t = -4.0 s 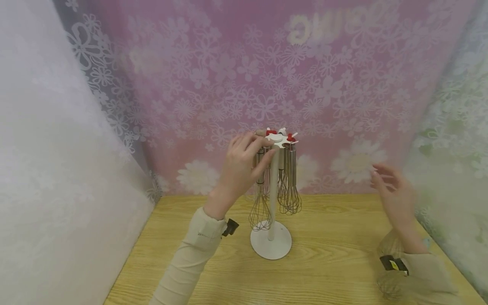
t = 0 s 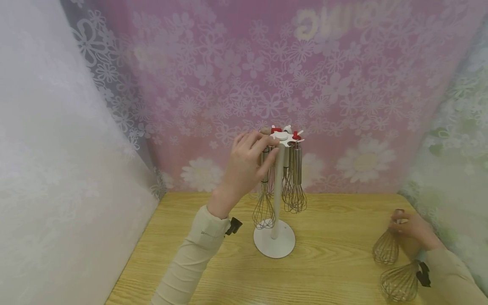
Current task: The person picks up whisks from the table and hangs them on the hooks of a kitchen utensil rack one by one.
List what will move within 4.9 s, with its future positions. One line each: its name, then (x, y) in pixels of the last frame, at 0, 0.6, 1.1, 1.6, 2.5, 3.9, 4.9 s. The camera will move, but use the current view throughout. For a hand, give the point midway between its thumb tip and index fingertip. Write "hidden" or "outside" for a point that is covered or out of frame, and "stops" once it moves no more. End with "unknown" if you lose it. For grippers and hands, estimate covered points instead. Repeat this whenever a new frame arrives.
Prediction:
steel whisk with red cap: (390, 236) (386, 236) (383, 236) (378, 238) (370, 239) (353, 246) (351, 246)
right hand: (395, 219) (391, 219) (386, 221) (381, 222) (372, 224) (352, 229) (354, 222)

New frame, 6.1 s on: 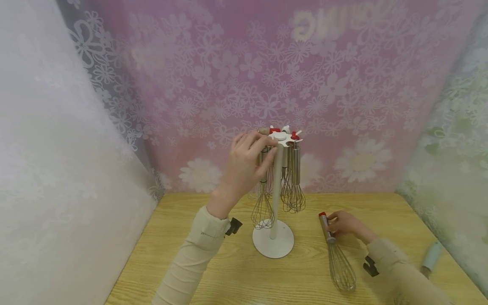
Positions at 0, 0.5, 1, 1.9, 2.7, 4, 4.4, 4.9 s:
steel whisk with red cap: (333, 247) (333, 248) (333, 246) (333, 242) (328, 232) (324, 211) (322, 209) (321, 201)

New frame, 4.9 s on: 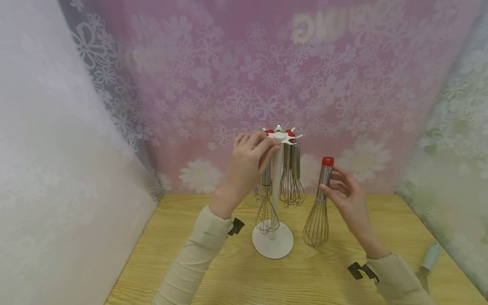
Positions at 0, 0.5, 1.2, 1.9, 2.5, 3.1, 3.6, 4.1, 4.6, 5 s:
steel whisk with red cap: (320, 202) (317, 198) (311, 194) (299, 190) (294, 188) (293, 185) stops
right hand: (330, 176) (327, 172) (317, 167) (302, 163) (297, 164) (296, 165) (295, 166) (296, 166) (303, 163) (318, 163)

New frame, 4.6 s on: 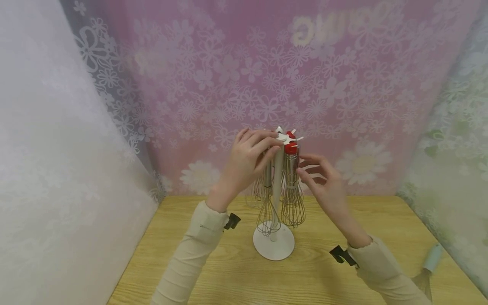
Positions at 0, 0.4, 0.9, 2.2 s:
right hand: (304, 164) (318, 164) (341, 163) (409, 178)

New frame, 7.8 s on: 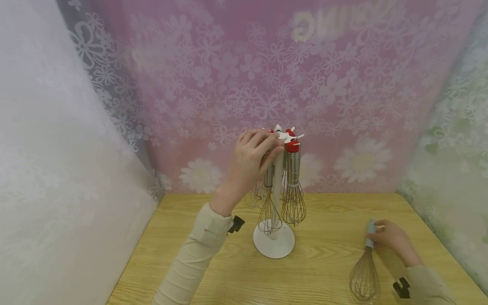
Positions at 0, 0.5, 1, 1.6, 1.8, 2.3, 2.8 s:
whisk with light blue handle: (367, 257) (362, 256) (356, 257) (349, 256) stops
right hand: (375, 228) (370, 228) (361, 227) (353, 226) stops

